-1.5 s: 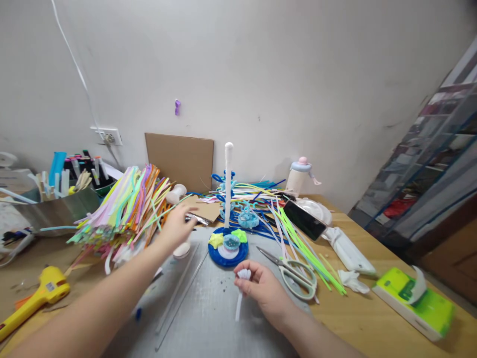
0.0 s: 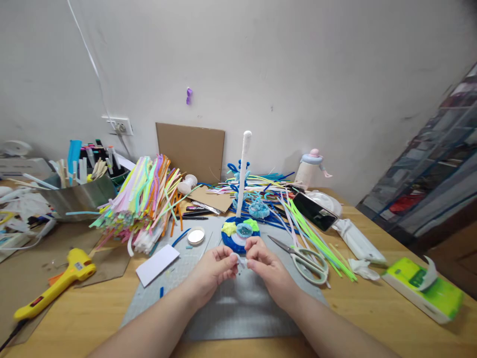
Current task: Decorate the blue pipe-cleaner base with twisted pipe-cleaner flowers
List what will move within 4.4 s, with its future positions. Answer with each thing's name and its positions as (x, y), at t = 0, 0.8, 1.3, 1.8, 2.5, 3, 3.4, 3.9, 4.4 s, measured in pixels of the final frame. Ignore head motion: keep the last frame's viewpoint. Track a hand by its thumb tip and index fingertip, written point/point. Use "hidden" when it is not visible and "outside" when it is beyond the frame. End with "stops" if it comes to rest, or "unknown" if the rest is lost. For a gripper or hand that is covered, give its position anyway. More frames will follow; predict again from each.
left hand: (239, 255)/(235, 260) (238, 259)/(236, 258) (243, 261)/(238, 259) (244, 264)/(238, 269) (241, 264)/(234, 269) (238, 258)/(233, 260) (240, 265)/(236, 270) (243, 265)/(236, 263) (242, 259)/(236, 261)
right hand: (247, 260)/(251, 269) (244, 256)/(244, 260) (243, 257)/(243, 258) (244, 269)/(243, 274) (240, 261)/(245, 266) (241, 263)/(241, 256) (243, 269)/(238, 266) (239, 263)/(241, 276) (252, 263)/(256, 271)

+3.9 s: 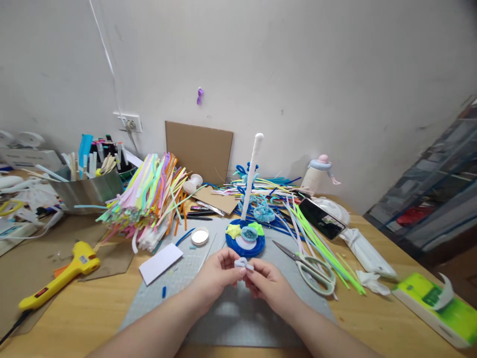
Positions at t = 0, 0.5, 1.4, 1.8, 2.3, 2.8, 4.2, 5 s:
left hand: (250, 269)/(242, 267) (249, 264)/(242, 265) (244, 272)/(245, 264) (241, 267)/(242, 263) (241, 265)/(239, 270) (245, 270)/(243, 274) (247, 272)/(251, 270) (245, 268)/(239, 281)
right hand: (245, 267)/(246, 281) (259, 268)/(263, 277) (243, 266)/(248, 274) (242, 269)/(245, 276) (248, 271)/(252, 284) (253, 274)/(253, 279) (254, 269)/(249, 271) (256, 270)/(260, 280)

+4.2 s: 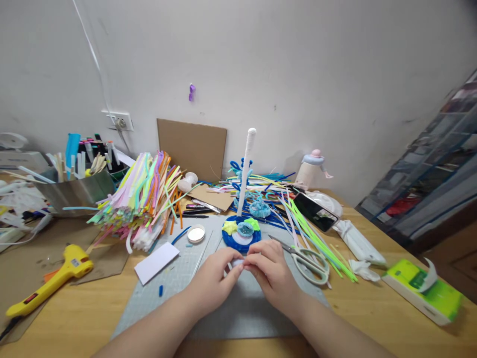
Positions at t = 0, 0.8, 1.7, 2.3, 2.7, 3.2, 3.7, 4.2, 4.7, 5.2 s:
white pipe-cleaner piece: (237, 265) (241, 261) (248, 260) (244, 269) (244, 267) (245, 267) (239, 263) (244, 268) (243, 267) (241, 263)
left hand: (243, 266)/(247, 264) (241, 262)/(235, 276) (242, 257)/(243, 278) (241, 264)/(237, 277) (242, 263)/(240, 274) (247, 263)/(241, 282) (245, 264)/(245, 275) (244, 269)/(243, 277) stops
right hand: (250, 263)/(244, 265) (252, 264)/(255, 273) (248, 268)/(245, 271) (249, 267)/(243, 266) (245, 269)/(243, 273) (247, 269)/(246, 278) (245, 267)/(246, 279) (242, 264)/(248, 276) (247, 269)/(250, 281) (248, 273)/(249, 284)

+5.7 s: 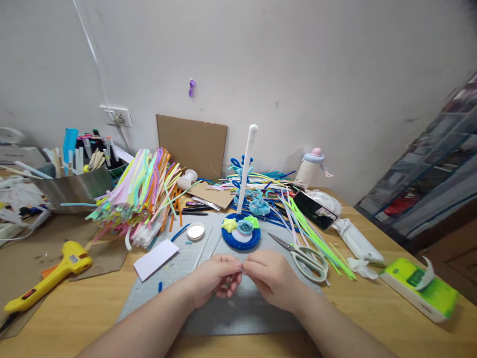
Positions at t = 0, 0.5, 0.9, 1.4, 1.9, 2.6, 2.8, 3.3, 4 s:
white pipe-cleaner piece: (242, 267) (241, 261) (243, 267) (239, 260) (239, 260) (231, 247) (235, 249) (243, 262) (240, 265)
left hand: (245, 263)/(240, 281) (243, 263)/(242, 273) (247, 263)/(240, 275) (243, 262)/(243, 264) (245, 258)/(239, 267) (235, 244)/(233, 250) (238, 248)/(240, 250) (249, 265)/(237, 264) (242, 268)/(246, 267)
right hand: (249, 273)/(247, 284) (244, 258)/(250, 268) (248, 271)/(245, 282) (245, 257)/(249, 267) (244, 265)/(243, 275) (255, 244)/(262, 259) (255, 268)/(257, 269) (248, 266)/(249, 277) (242, 259)/(243, 268)

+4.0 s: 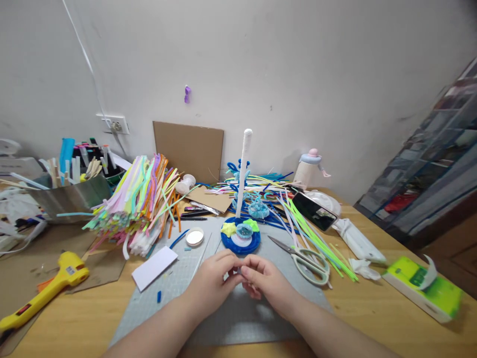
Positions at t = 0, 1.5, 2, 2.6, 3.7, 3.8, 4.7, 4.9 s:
left hand: (242, 274)/(246, 274) (247, 269)/(245, 269) (244, 265)/(249, 270) (245, 264)/(240, 265) (242, 262)/(242, 270) (245, 267)/(243, 270) (247, 272)/(241, 271) (250, 274)/(241, 273)
right hand: (241, 265)/(243, 274) (244, 262)/(243, 266) (245, 260)/(243, 266) (242, 270)/(242, 268) (249, 266)/(247, 268) (249, 267)/(246, 268) (249, 271)/(246, 274) (247, 270)/(249, 277)

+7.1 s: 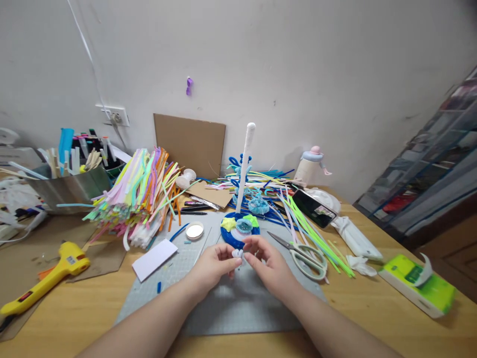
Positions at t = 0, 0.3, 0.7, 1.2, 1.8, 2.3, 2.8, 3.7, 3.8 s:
right hand: (245, 254)/(242, 247) (245, 260)/(245, 263) (245, 264)/(242, 267) (244, 261)/(242, 264) (244, 262)/(241, 268) (245, 265)/(242, 270) (242, 256)/(245, 262) (244, 262)/(241, 262) (246, 261)/(240, 263)

